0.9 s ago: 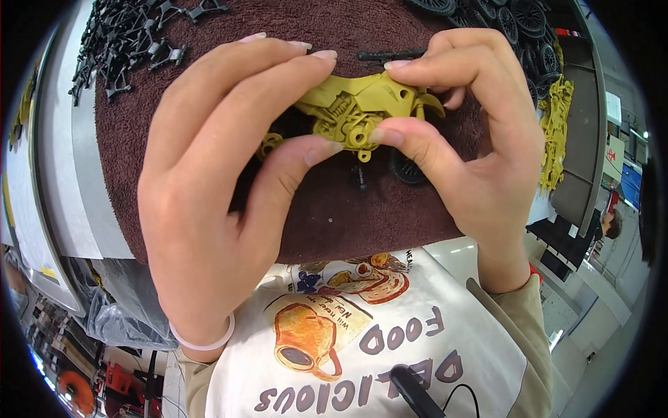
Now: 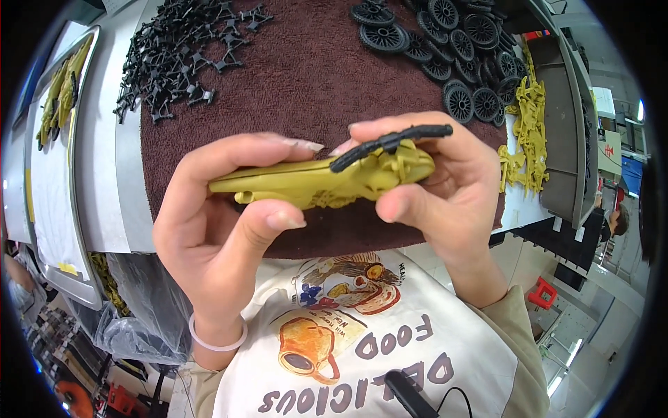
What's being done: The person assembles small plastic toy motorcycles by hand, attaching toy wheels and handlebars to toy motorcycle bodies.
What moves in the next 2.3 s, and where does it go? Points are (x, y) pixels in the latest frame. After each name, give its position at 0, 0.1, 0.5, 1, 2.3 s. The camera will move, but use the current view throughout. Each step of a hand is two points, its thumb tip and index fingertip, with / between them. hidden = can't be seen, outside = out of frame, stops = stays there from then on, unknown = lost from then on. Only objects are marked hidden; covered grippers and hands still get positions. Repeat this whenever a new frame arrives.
yellow toy motorcycle with black handlebar: (326, 181) (330, 189) (336, 230) (343, 207) (396, 266)
left hand: (306, 214)/(263, 135) (303, 228)/(262, 167) (313, 272)/(252, 214) (342, 285)/(253, 149) (314, 258)/(323, 251)
right hand: (372, 224)/(364, 121) (378, 249)/(369, 142) (389, 291)/(383, 179) (449, 233)/(389, 132) (340, 284)/(361, 233)

